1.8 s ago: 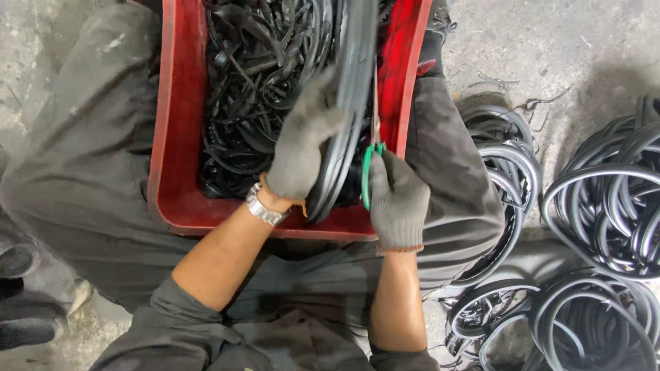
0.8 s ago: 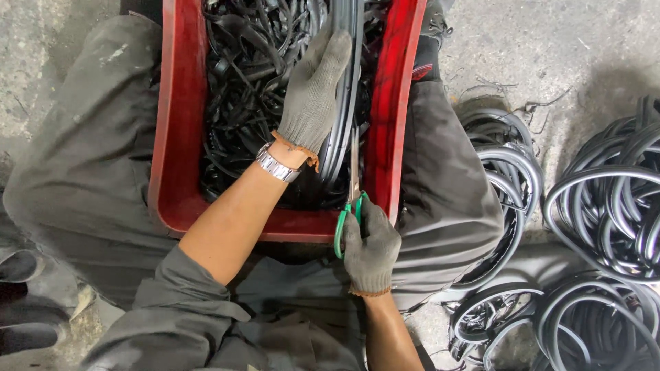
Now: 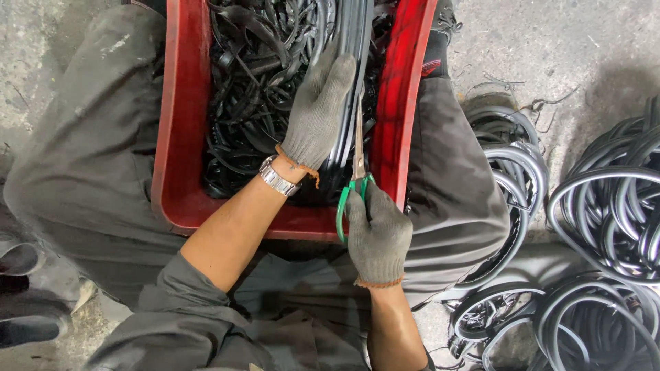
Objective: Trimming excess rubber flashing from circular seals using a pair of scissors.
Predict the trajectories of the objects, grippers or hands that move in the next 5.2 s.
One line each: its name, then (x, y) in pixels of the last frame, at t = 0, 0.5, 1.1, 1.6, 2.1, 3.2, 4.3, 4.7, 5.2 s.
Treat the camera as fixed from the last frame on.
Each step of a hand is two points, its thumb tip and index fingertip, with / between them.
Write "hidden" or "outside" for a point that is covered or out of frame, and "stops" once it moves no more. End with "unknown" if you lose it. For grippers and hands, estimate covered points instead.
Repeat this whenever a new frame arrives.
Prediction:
green-handled scissors: (358, 172) (359, 137) (404, 102) (403, 180) (399, 194) (387, 147) (392, 179) (385, 187) (356, 191)
black rubber ring seal: (349, 77) (339, 82) (365, 93) (383, 82) (381, 68) (369, 68) (372, 70) (379, 63) (357, 67)
left hand: (347, 63)/(352, 42) (338, 76)/(347, 57) (349, 115)/(360, 90) outside/(436, 8) (399, 53)/(402, 28) (366, 77)/(359, 45) outside (393, 49)/(400, 16) (351, 54)/(345, 16)
right hand: (354, 190)/(359, 182) (356, 154)/(364, 149) (395, 103)/(392, 109) (394, 174)/(381, 175) (386, 209)/(381, 194) (367, 170)/(377, 161) (384, 195)/(384, 185) (375, 202)/(375, 185) (344, 207)/(359, 190)

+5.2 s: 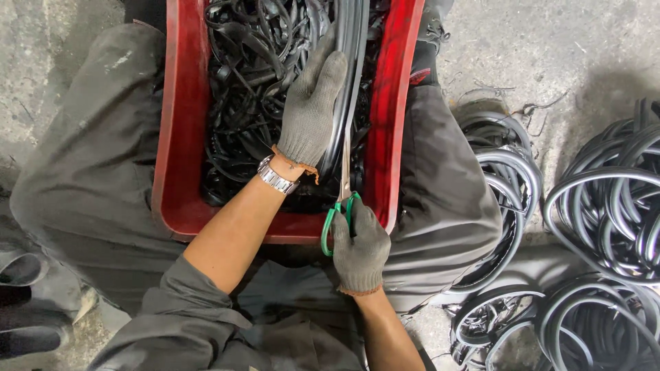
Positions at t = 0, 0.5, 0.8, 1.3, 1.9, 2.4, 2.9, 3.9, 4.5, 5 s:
green-handled scissors: (344, 192) (357, 153) (365, 124) (348, 126) (325, 142) (325, 142) (325, 142) (347, 112) (348, 131) (386, 163)
black rubber ring seal: (345, 77) (348, 78) (346, 80) (232, 66) (298, 67) (427, 43) (287, 63) (297, 53) outside (331, 25)
left hand: (338, 64)/(333, 31) (341, 87)/(334, 61) (335, 116)/(333, 86) (204, 103)/(164, 36) (190, 106)/(143, 35) (254, 48)/(251, 33) outside/(86, 112) outside outside outside
right hand: (338, 211)/(352, 194) (353, 176)/(359, 166) (363, 143)/(370, 134) (333, 144)/(351, 139) (378, 121)/(362, 113) (455, 134)/(433, 107) (477, 118)/(420, 100) (344, 129)/(354, 127) (329, 160)/(327, 165) (363, 187)/(374, 174)

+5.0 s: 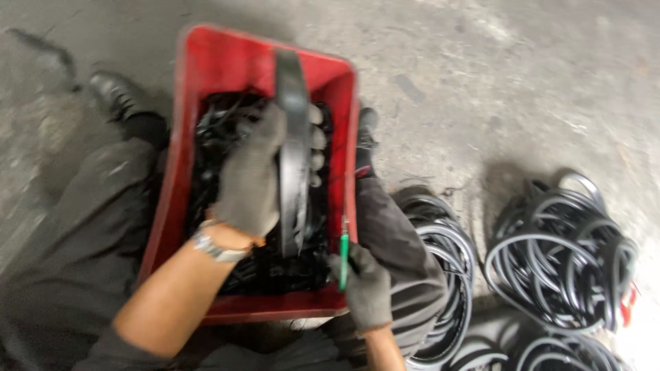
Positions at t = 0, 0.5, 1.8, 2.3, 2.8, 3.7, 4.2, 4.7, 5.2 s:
green-handled scissors: (344, 237) (317, 259) (305, 245) (296, 225) (313, 175) (325, 243) (309, 240) (306, 231) (305, 213)
black rubber ring seal: (293, 153) (292, 165) (291, 158) (289, 154) (303, 169) (298, 145) (296, 151) (295, 149) (297, 146)
left hand: (270, 112)/(312, 119) (279, 164)/(308, 163) (282, 173)/(306, 168) (282, 176)/(304, 173) (298, 187)/(315, 185) (289, 113)/(314, 114) (284, 129)/(308, 127) (285, 133)/(308, 130) (291, 143)/(309, 146)
right hand: (329, 260)/(337, 248) (325, 287)/(335, 266) (308, 269)/(323, 254) (302, 246)/(318, 233) (323, 196)/(335, 190) (329, 263)/(337, 244) (310, 262)/(323, 247) (309, 251)/(324, 236) (308, 231)/(323, 221)

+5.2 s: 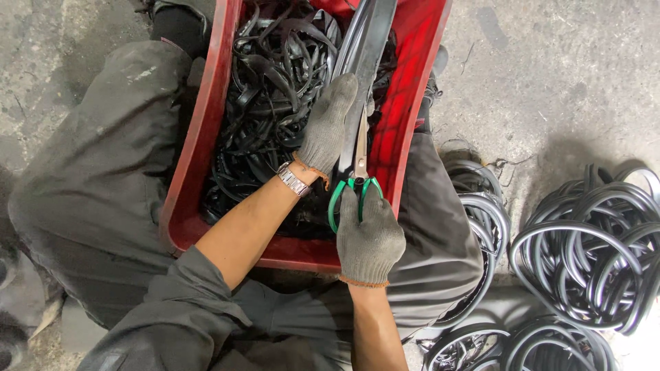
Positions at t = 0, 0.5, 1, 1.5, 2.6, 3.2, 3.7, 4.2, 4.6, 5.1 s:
green-handled scissors: (360, 170) (381, 136) (369, 194) (366, 237) (378, 172) (375, 213) (349, 213) (351, 201) (355, 190) (355, 180)
black rubber ring seal: (356, 88) (362, 96) (352, 138) (353, 136) (351, 153) (358, 120) (351, 90) (349, 94) (349, 94) (346, 98)
left hand: (351, 83)/(368, 91) (357, 105)/(359, 98) (363, 79)/(394, 99) (351, 85)/(384, 98) (350, 127)/(377, 131) (361, 2)/(393, 27) (342, 53)/(373, 56) (341, 64)/(370, 68) (343, 87)/(367, 89) (339, 117)/(356, 127)
right hand: (349, 189)/(368, 181) (370, 156)/(386, 153) (374, 206)/(375, 201) (358, 262)/(377, 242) (369, 198)/(387, 197) (371, 238)/(383, 220) (342, 236)/(363, 220) (340, 221)/(362, 217) (344, 208)/(364, 203) (345, 198)/(368, 193)

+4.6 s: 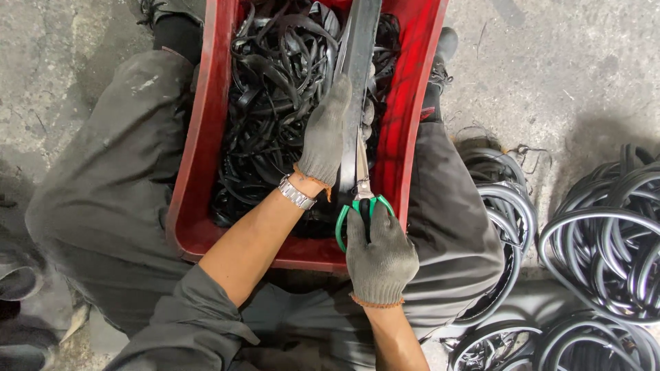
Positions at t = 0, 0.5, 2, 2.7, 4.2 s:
green-handled scissors: (363, 189) (362, 178) (361, 220) (363, 199) (359, 211)
black rubber ring seal: (353, 88) (350, 92) (358, 101) (357, 101) (350, 111)
left hand: (344, 80)/(372, 80) (342, 113)/(363, 121) (352, 71)/(373, 95) (346, 88)/(371, 101) (339, 124)/(347, 110)
right hand: (353, 207)/(374, 202) (353, 197)/(377, 190) (355, 243)/(371, 227) (353, 218)/(371, 207) (348, 231)/(369, 225)

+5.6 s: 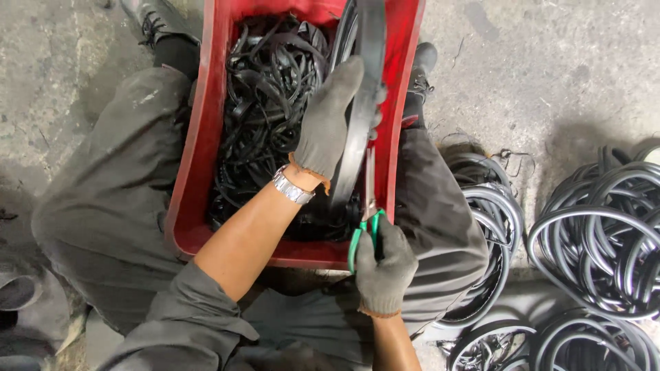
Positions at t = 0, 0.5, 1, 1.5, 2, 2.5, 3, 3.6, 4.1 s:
green-handled scissors: (370, 208) (362, 203) (366, 177) (377, 181) (364, 231) (409, 239) (369, 231) (368, 222) (366, 216)
black rubber ring seal: (358, 98) (352, 103) (352, 101) (350, 134) (353, 118) (349, 125) (353, 128) (353, 131) (349, 134)
left hand: (355, 62)/(377, 78) (346, 91)/(364, 106) (344, 119)/(357, 122) (338, 74)/(366, 79) (349, 66)/(376, 69) (341, 79)/(371, 75) (355, 81)/(375, 80) (351, 99)/(374, 98) (345, 98)/(367, 97)
right hand: (367, 231)/(378, 213) (352, 224)/(372, 214) (356, 197)/(375, 192) (378, 201)/(388, 189) (365, 253)/(375, 236) (402, 259)/(399, 248) (360, 254)/(380, 240) (358, 243)/(376, 236) (356, 237)/(373, 229)

